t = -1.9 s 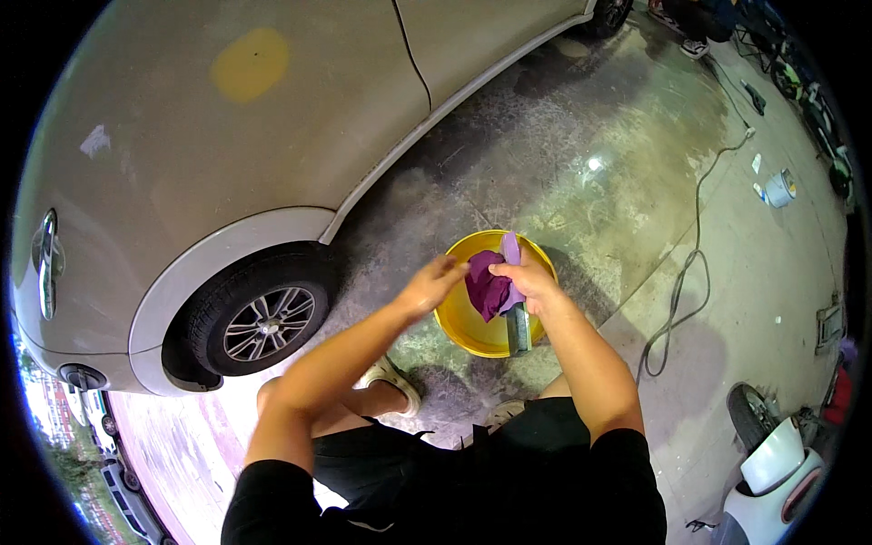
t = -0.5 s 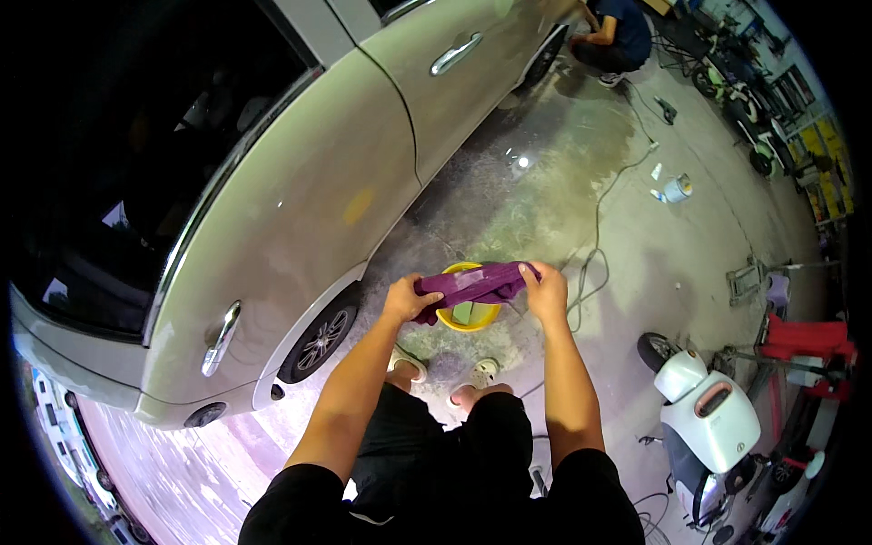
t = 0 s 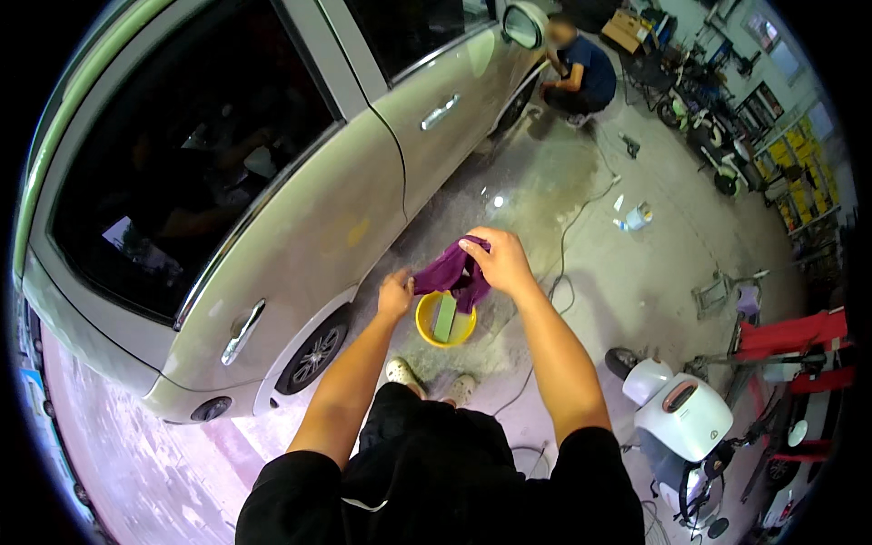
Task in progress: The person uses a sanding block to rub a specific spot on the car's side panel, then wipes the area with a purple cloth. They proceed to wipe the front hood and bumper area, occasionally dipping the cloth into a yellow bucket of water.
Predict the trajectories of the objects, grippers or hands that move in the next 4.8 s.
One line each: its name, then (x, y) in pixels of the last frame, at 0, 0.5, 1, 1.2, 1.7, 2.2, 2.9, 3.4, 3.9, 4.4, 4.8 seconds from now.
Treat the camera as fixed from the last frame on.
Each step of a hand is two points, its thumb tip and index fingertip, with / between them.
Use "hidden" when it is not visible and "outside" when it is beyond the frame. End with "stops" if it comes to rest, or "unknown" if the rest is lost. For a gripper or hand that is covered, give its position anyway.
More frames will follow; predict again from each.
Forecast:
purple cloth: (454, 271) (480, 224) (471, 232) (474, 253) (475, 271) (473, 278) (473, 278) (457, 285) (453, 287) (456, 266) (477, 280)
left hand: (417, 286)/(410, 270) (473, 281)/(462, 234) (439, 194)/(460, 196) (448, 214)/(474, 220) (453, 239)/(456, 244) (470, 272)/(451, 257) (465, 297)/(484, 293) (472, 306)/(460, 308) (460, 311)/(445, 304) (459, 275)/(472, 289) (474, 280)/(492, 311)
right hand: (469, 243)/(471, 242) (491, 190)/(489, 191) (518, 265)/(503, 270) (488, 245)/(474, 240) (515, 221)/(496, 218) (468, 256)/(464, 241) (470, 249)/(453, 245) (448, 257)/(450, 261) (454, 260)/(461, 265) (491, 236)/(463, 234) (483, 241)/(466, 230)

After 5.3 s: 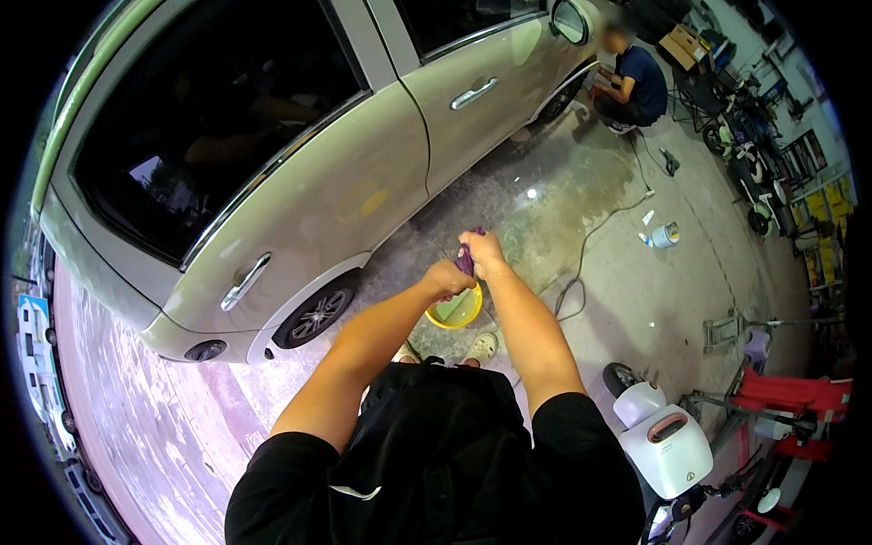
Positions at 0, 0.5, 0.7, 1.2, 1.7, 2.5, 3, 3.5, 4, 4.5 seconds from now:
purple cloth: (466, 260) (483, 270) (455, 269) (472, 258) (479, 275) (467, 276) (472, 265) (488, 255) (491, 278) (478, 267)
left hand: (480, 288)/(464, 291) (483, 292)/(462, 285) (468, 290)/(450, 280) (452, 249)/(502, 266) (481, 302)/(494, 293) (474, 288)/(445, 272) (479, 284)/(456, 266) (459, 240)/(512, 272) (478, 319)/(521, 311) (489, 298)/(481, 291)
right hand: (464, 236)/(467, 239) (475, 242)/(479, 248) (454, 234)/(454, 246) (534, 216)/(469, 197) (475, 226)/(466, 212) (465, 250)/(468, 248) (472, 234)/(477, 237) (538, 204)/(455, 184) (500, 233)/(479, 205) (457, 238)/(461, 227)

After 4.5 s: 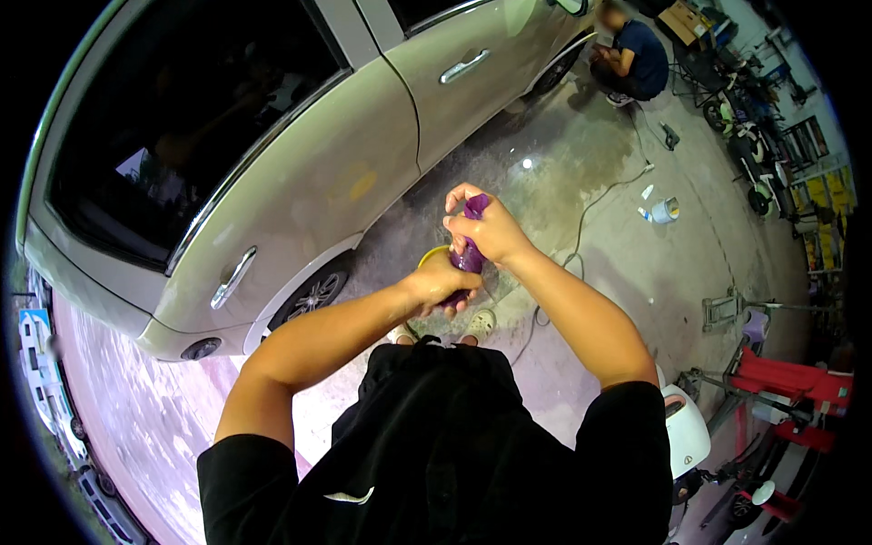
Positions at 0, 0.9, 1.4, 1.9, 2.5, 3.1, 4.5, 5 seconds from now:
purple cloth: (469, 253) (455, 253) (459, 251) (471, 244) (466, 259) (460, 250) (456, 214) (458, 228)
left hand: (481, 286)/(472, 278) (478, 255)/(472, 265) (479, 262)/(469, 266) (477, 270)/(464, 274) (457, 278)/(450, 269) (459, 257)/(442, 256) (459, 216)/(465, 215) (459, 224)/(462, 215)
right hand: (444, 224)/(449, 211) (445, 215)/(452, 204) (437, 216)/(444, 223) (473, 199)/(472, 218) (474, 219)/(469, 229) (460, 226)/(456, 237) (479, 225)/(486, 234) (469, 235)/(482, 199)

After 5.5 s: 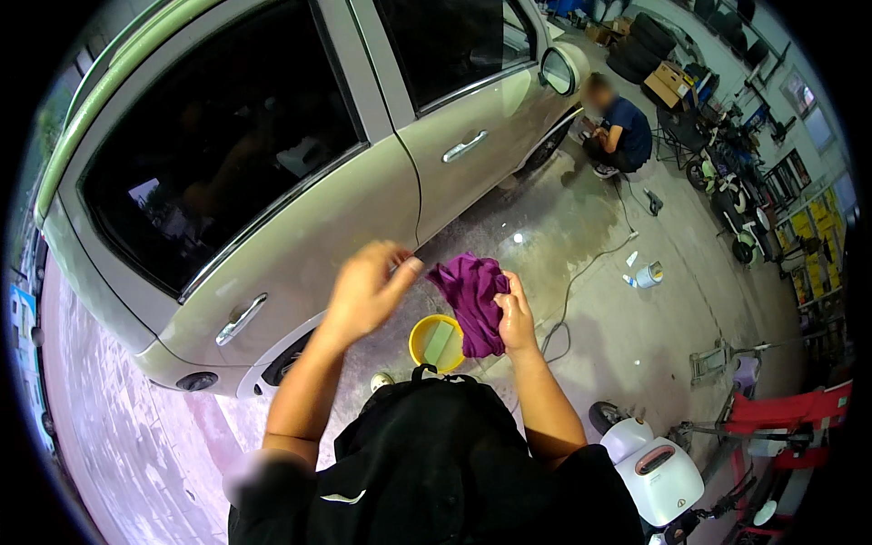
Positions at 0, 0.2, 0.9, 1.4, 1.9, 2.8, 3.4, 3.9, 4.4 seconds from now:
purple cloth: (474, 298) (483, 306) (478, 317) (481, 314) (465, 280) (460, 276) (433, 284) (509, 294) (455, 272)
left hand: (419, 274)/(412, 261) (230, 345)/(195, 197) (79, 298)/(70, 190) (174, 255)/(179, 181) (446, 295)/(448, 274) (415, 282)/(420, 247) (396, 274)/(404, 244) (417, 310)/(407, 302) (474, 328)/(485, 296)
right hand: (497, 295)/(493, 273) (512, 301)/(504, 280) (500, 310)/(492, 291) (507, 310)/(503, 289) (492, 297)/(503, 269) (540, 274)/(532, 259) (506, 297)/(485, 264) (546, 278)/(555, 208) (508, 277)/(519, 193)

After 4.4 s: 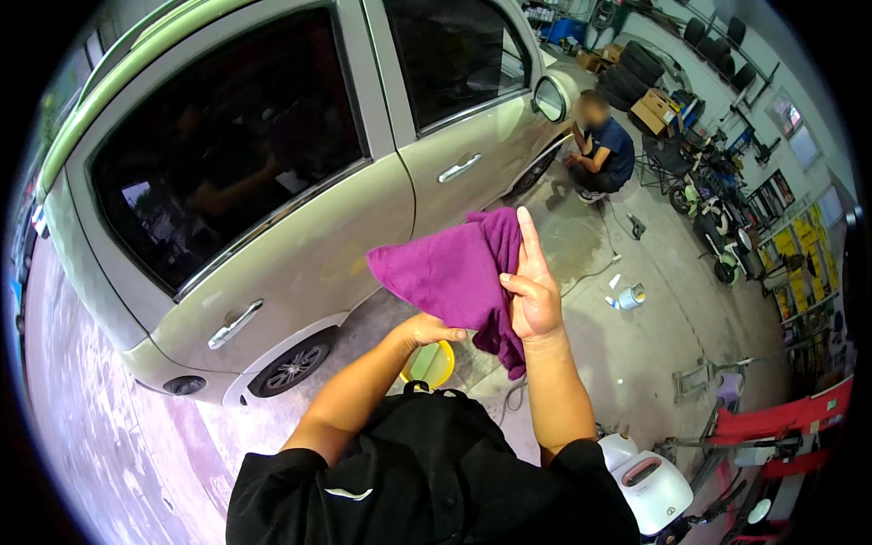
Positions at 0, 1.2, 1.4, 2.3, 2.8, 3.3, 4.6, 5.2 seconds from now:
purple cloth: (456, 279) (437, 311) (443, 303) (504, 285) (406, 341) (416, 329) (322, 313) (332, 312)
left hand: (469, 336)/(478, 308) (406, 296)/(413, 271) (393, 286)/(397, 274) (494, 341)/(483, 332) (435, 293)/(467, 295) (379, 341)/(377, 312) (280, 312)/(290, 324) (280, 308)/(290, 323)
right hand: (507, 284)/(517, 209) (499, 296)/(497, 280) (512, 277)/(508, 267) (517, 270)/(538, 262) (432, 322)/(433, 306) (404, 307)/(412, 292) (301, 286)/(318, 278) (310, 292)/(328, 286)

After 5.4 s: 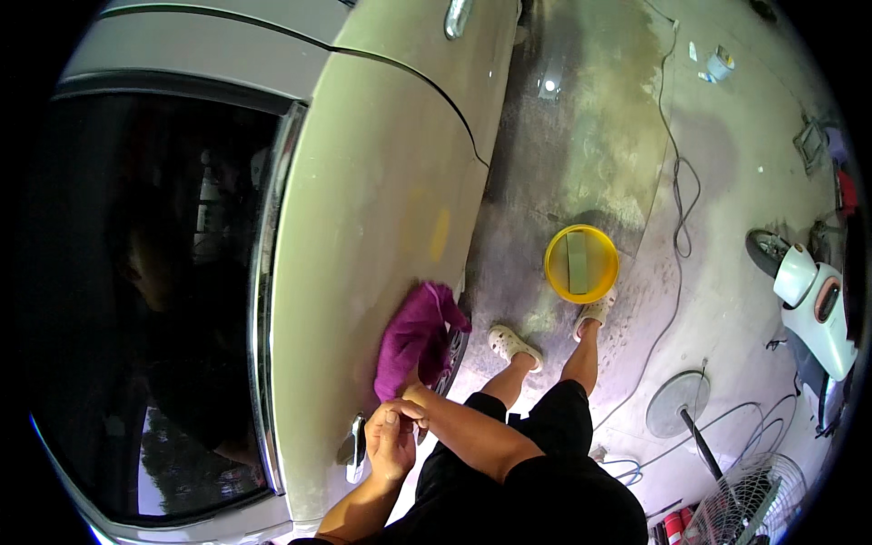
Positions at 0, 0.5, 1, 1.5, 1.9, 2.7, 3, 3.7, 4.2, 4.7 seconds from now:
purple cloth: (414, 335) (390, 90) (371, 383) (438, 342) (429, 422) (825, 166) (743, 43) outside outside hidden
left hand: (387, 414)/(416, 413) (369, 436)/(397, 436) (346, 462)/(378, 461) (360, 449)/(388, 452) (375, 461)/(414, 450) (717, 130)/(718, 136) (716, 68)/(722, 76) outside unknown
right hand: (348, 373)/(349, 335) (338, 126)/(351, 74) (361, 419)/(352, 402) (395, 342)/(400, 322) (388, 413)/(379, 386) (806, 168)/(809, 138) (740, 10)/outside (694, 13)/(692, 18) unknown

